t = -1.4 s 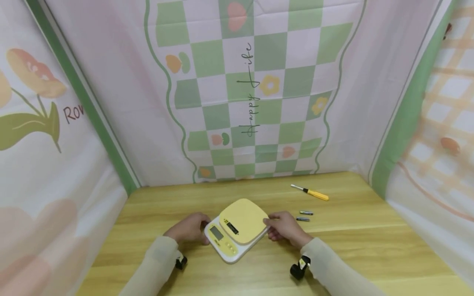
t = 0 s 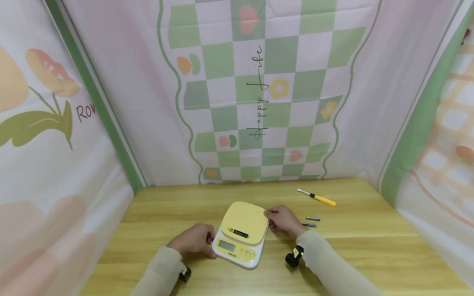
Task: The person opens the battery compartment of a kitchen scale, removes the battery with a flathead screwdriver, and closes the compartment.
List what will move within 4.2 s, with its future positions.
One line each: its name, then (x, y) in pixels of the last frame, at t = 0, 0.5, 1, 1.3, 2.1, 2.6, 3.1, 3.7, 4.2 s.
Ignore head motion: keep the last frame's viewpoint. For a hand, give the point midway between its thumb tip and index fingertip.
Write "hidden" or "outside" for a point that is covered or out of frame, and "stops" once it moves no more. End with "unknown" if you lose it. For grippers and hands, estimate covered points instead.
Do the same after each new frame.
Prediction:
left hand: (225, 250) (229, 248) (232, 244) (235, 246) stops

